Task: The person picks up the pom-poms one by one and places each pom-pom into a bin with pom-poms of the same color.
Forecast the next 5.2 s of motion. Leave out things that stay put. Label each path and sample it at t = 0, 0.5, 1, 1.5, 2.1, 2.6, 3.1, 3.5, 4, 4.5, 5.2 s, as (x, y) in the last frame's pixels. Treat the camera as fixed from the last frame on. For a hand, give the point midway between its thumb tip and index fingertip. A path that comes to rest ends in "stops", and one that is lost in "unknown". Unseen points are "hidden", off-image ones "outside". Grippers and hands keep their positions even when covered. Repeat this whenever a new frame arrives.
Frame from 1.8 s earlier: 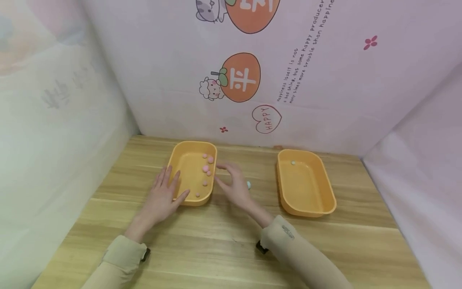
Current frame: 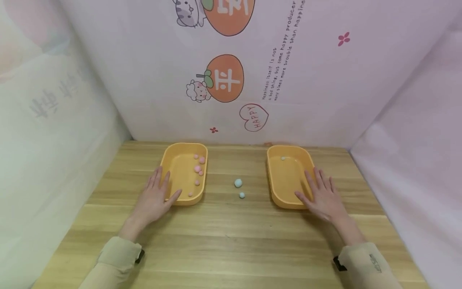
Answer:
large light blue pom-pom: (238, 183) (238, 183) (238, 183) (238, 183) (238, 183) (238, 183) (239, 183) (239, 183) (238, 183) (241, 181) (253, 177)
left hand: (179, 182) (177, 179) (205, 173) (229, 177) (238, 178) (241, 177) (245, 181) (246, 184) (244, 185) (247, 182) (258, 178)

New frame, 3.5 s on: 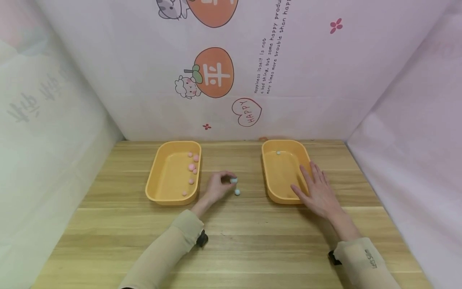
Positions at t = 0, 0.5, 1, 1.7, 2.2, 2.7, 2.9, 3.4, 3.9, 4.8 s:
large light blue pom-pom: (234, 180) (233, 180) (236, 178) (247, 173) (256, 168) (263, 165) (268, 165) (276, 165) (281, 166) (279, 194)
left hand: (241, 181) (239, 181) (242, 178) (253, 174) (262, 170) (269, 165) (274, 166) (281, 166) (287, 167) (280, 171)

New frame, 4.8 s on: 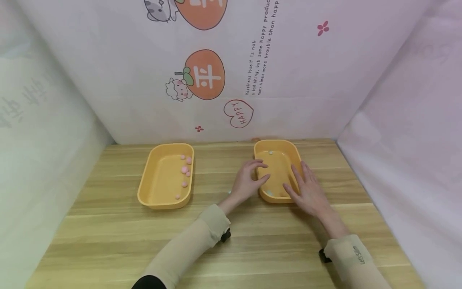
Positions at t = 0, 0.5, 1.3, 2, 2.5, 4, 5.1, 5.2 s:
small light blue pom-pom: (230, 193) (230, 193) (230, 193) (230, 193) (230, 193) (236, 189) (258, 173) (259, 172)
left hand: (273, 171) (257, 174) (238, 182) (237, 189) (238, 191) (243, 189) (264, 173) (265, 171)

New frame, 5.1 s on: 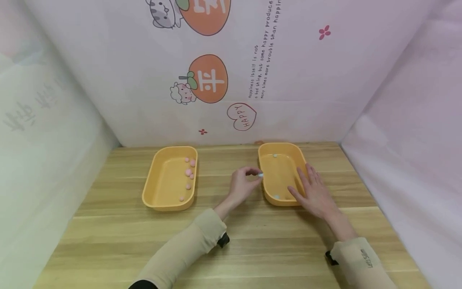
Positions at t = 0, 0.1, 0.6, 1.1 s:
small light blue pom-pom: (261, 175) (262, 174) (268, 170) (276, 165)
left hand: (267, 175) (268, 174) (275, 171) (283, 166)

